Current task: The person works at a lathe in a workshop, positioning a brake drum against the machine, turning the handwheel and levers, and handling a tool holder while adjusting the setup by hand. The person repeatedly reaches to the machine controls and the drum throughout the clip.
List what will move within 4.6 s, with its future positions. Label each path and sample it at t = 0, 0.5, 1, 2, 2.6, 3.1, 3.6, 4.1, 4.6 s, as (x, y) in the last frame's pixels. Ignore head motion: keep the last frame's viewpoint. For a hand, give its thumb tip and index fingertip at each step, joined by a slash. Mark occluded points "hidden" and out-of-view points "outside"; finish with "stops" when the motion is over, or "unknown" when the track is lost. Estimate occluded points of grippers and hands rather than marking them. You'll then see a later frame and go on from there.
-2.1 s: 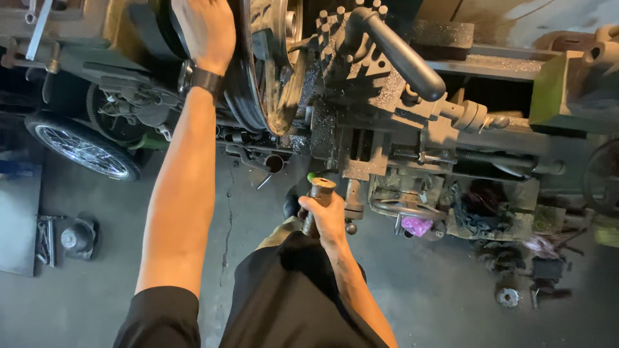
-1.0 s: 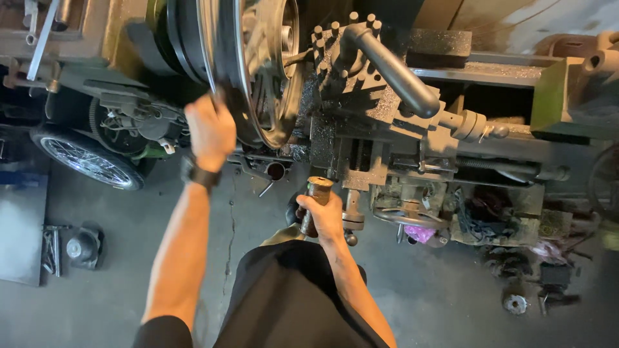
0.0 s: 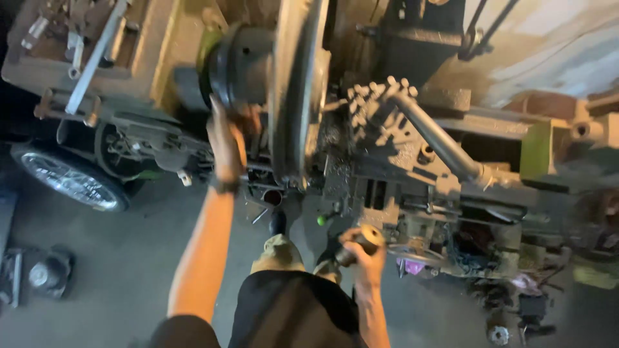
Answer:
spoked alloy motorcycle wheel rim: (298, 87) (292, 73) (292, 73) (292, 73) (292, 73) (289, 80) (299, 140) stops
brass-headed cylindrical mallet: (361, 245) (177, 31) (183, 29) (245, 166) (258, 164) hidden hidden hidden hidden
short metal gearbox lever: (185, 178) (185, 178) (185, 178) (185, 178) (185, 178) (188, 174) (201, 172) (202, 152) (202, 152)
left hand: (216, 102)/(239, 110) (248, 124)/(260, 116) (244, 117)/(256, 109) (252, 175)/(261, 173) (262, 173)/(249, 168) (198, 175)/(205, 181) (206, 171)/(216, 175) (324, 264)/(324, 261) (354, 269)/(354, 267)
right hand: (348, 241)/(355, 228) (162, 40)/(173, 6) (172, 34)/(176, 28) (223, 144)/(230, 148) (251, 189)/(251, 192) (298, 60)/(303, 79) (305, 233)/(306, 227) (398, 246)/(397, 247) (426, 266)/(426, 260)

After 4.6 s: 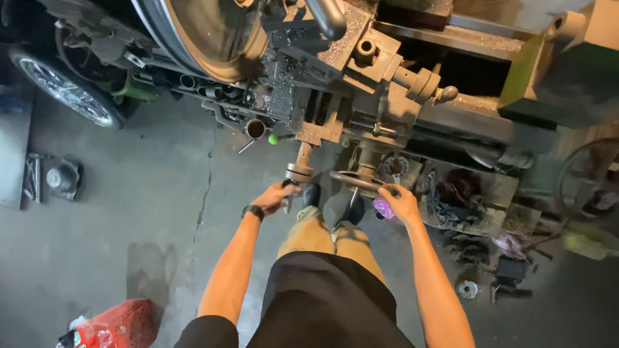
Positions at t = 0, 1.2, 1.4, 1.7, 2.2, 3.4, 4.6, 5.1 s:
cross-slide crank with dial: (296, 181) (302, 172) (302, 171) (304, 171) (303, 170) (296, 172) stops
metal carriage handwheel: (363, 182) (360, 172) stops
left hand: (296, 188)/(300, 188) (296, 180)/(293, 177) (296, 180)/(292, 176) (299, 179)/(291, 178) (302, 177)/(290, 177) (284, 182)/(285, 182) (299, 183)/(290, 169) (302, 180)/(296, 180)
right hand: (381, 190)/(386, 186) (365, 176)/(378, 181) (357, 173)/(376, 175) (356, 173)/(377, 174) (356, 172)/(378, 172) (363, 167)/(378, 163) (351, 170)/(369, 174) (335, 167)/(353, 167)

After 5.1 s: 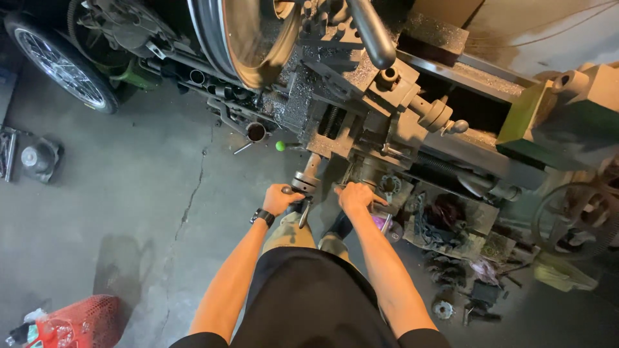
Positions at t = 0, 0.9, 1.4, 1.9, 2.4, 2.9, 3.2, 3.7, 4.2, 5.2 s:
spoked alloy motorcycle wheel rim: (247, 29) (247, 29) (247, 29) (247, 29) (247, 29) (247, 29) (247, 29) (247, 29) outside outside
brass-headed cylindrical mallet: hidden hidden hidden hidden (257, 91) (222, 129) (239, 122) (215, 70) (167, 71) (185, 61)
cross-slide crank with dial: (302, 189) (300, 186) (274, 171) stops
metal carriage handwheel: (361, 196) (361, 195) (346, 188) stops
left hand: (302, 196)/(296, 195) (304, 212)/(300, 211) (223, 147)/(227, 155) (164, 86)/(180, 84) (262, 97)/(254, 93) (197, 140)/(210, 131) (114, 82)/(144, 70) outside outside outside
right hand: (336, 190)/(352, 193) (337, 191)/(355, 195) (263, 175)/(268, 168) (161, 86)/(167, 82) (208, 122)/(216, 122) (220, 126)/(225, 126) (234, 107)/(239, 110) (202, 57)/(214, 54) (150, 66)/(159, 58) (167, 55)/(179, 51)

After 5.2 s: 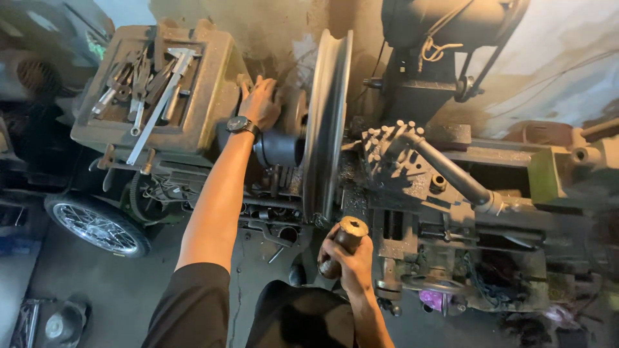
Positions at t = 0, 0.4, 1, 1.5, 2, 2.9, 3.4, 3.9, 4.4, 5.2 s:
spoked alloy motorcycle wheel rim: (327, 130) (318, 129) (314, 131) (311, 132) (311, 135) (309, 131) (323, 133) (336, 126) (360, 137) (360, 137)
brass-headed cylindrical mallet: (343, 245) (364, 217) (389, 189) (390, 180) (390, 180) (386, 176) (394, 185) (391, 167) (208, 79) (204, 85)
round black lathe chuck: (280, 130) (274, 127) (266, 127) (258, 127) (266, 140) (262, 127) (288, 128) (270, 123) (279, 139) (279, 139)
left hand: (280, 94)/(274, 80) (271, 37)/(283, 52) unknown
right hand: (327, 243)/(333, 236) (347, 208)/(354, 206) (379, 199)/(437, 160) (386, 194)/(432, 155) (384, 191)/(431, 152) (380, 187)/(429, 151) (388, 196)/(436, 156) (355, 175)/(365, 167) (198, 87)/(202, 75) (199, 97)/(199, 85)

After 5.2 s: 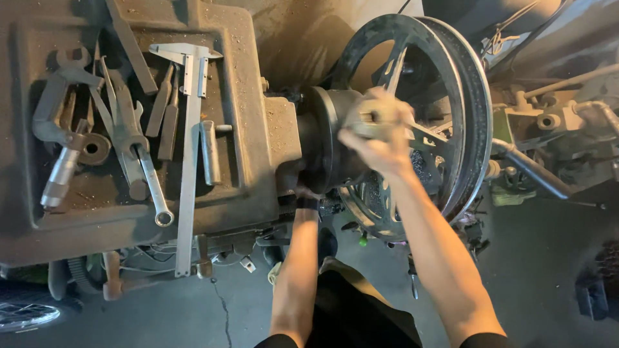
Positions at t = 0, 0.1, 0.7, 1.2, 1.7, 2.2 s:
spoked alloy motorcycle wheel rim: (411, 126) (411, 126) (411, 126) (411, 126) (400, 135) (378, 159)
brass-headed cylindrical mallet: (370, 121) (366, 124) (318, 221) (301, 199) hidden hidden
short metal gearbox lever: (248, 264) (248, 264) (248, 264) (248, 264) (262, 245) (266, 237)
left hand: (304, 162)/(316, 151) (306, 164)/(316, 153) (318, 226)/(316, 220) (309, 208)/(292, 206) (242, 237)/(241, 242) (251, 231)/(249, 232)
right hand: (348, 133)/(363, 120) (343, 135)/(355, 126) (319, 219)/(322, 215) (452, 272)/(444, 267) (466, 131)/(455, 142) (407, 277)/(404, 272)

